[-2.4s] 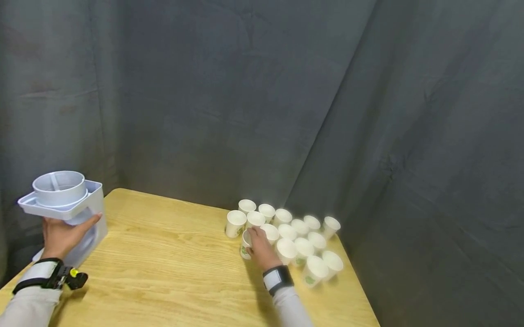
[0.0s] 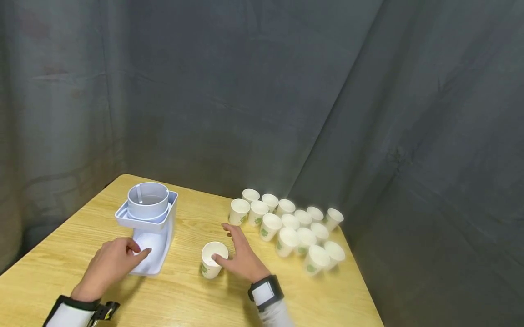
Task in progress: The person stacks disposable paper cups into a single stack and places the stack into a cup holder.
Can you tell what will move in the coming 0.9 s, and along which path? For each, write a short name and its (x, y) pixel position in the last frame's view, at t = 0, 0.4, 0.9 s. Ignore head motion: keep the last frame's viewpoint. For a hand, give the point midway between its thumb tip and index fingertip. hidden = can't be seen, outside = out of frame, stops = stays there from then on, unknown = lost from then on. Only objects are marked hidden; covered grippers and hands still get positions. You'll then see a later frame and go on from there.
left hand: (145, 254) (194, 266) (219, 258)
right hand: (218, 243) (232, 226) (235, 212)

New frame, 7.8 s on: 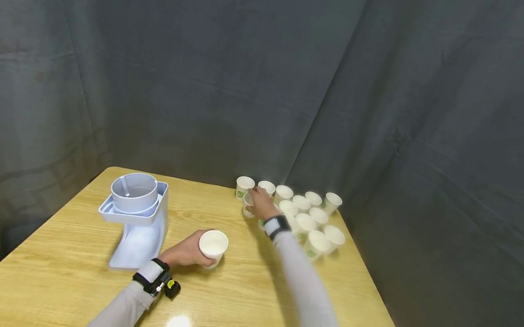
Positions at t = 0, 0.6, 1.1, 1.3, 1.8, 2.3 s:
white paper cup with green logo: hidden (246, 204) (243, 214) (243, 214) (246, 213) (239, 217)

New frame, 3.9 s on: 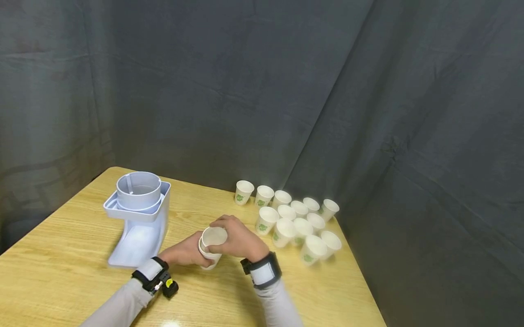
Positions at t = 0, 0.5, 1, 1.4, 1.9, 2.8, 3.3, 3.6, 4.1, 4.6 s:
white paper cup with green logo: (267, 220) (267, 220) (267, 220) (267, 220) (267, 220) (263, 221) (262, 221) (260, 222) (255, 224) (248, 229)
right hand: (208, 242) (206, 247) (206, 251) (211, 230) (244, 213) (266, 216) (264, 217) (261, 218) (254, 217) (247, 222)

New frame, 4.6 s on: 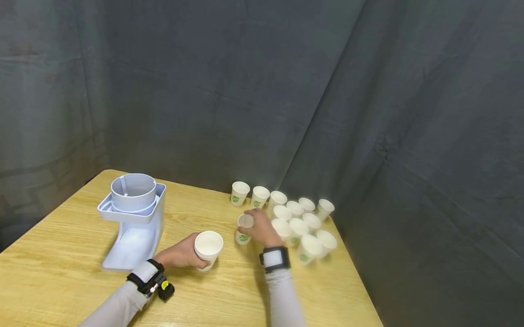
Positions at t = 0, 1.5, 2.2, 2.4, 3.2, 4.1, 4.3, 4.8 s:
white paper cup with green logo: (244, 229) (237, 222) (228, 224) (226, 227) (217, 233) (211, 240) (208, 243) (205, 245)
right hand: (243, 223) (235, 218) (226, 219) (223, 222) (214, 230) (203, 240) (200, 243) (199, 245)

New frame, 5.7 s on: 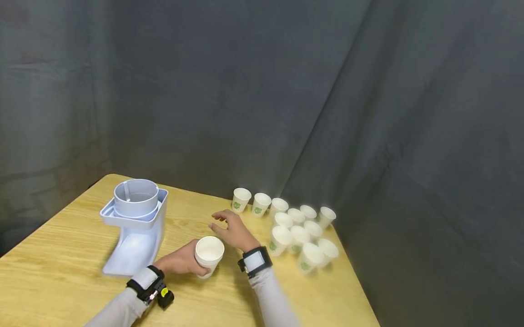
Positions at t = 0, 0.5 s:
right hand: (212, 221) (231, 197)

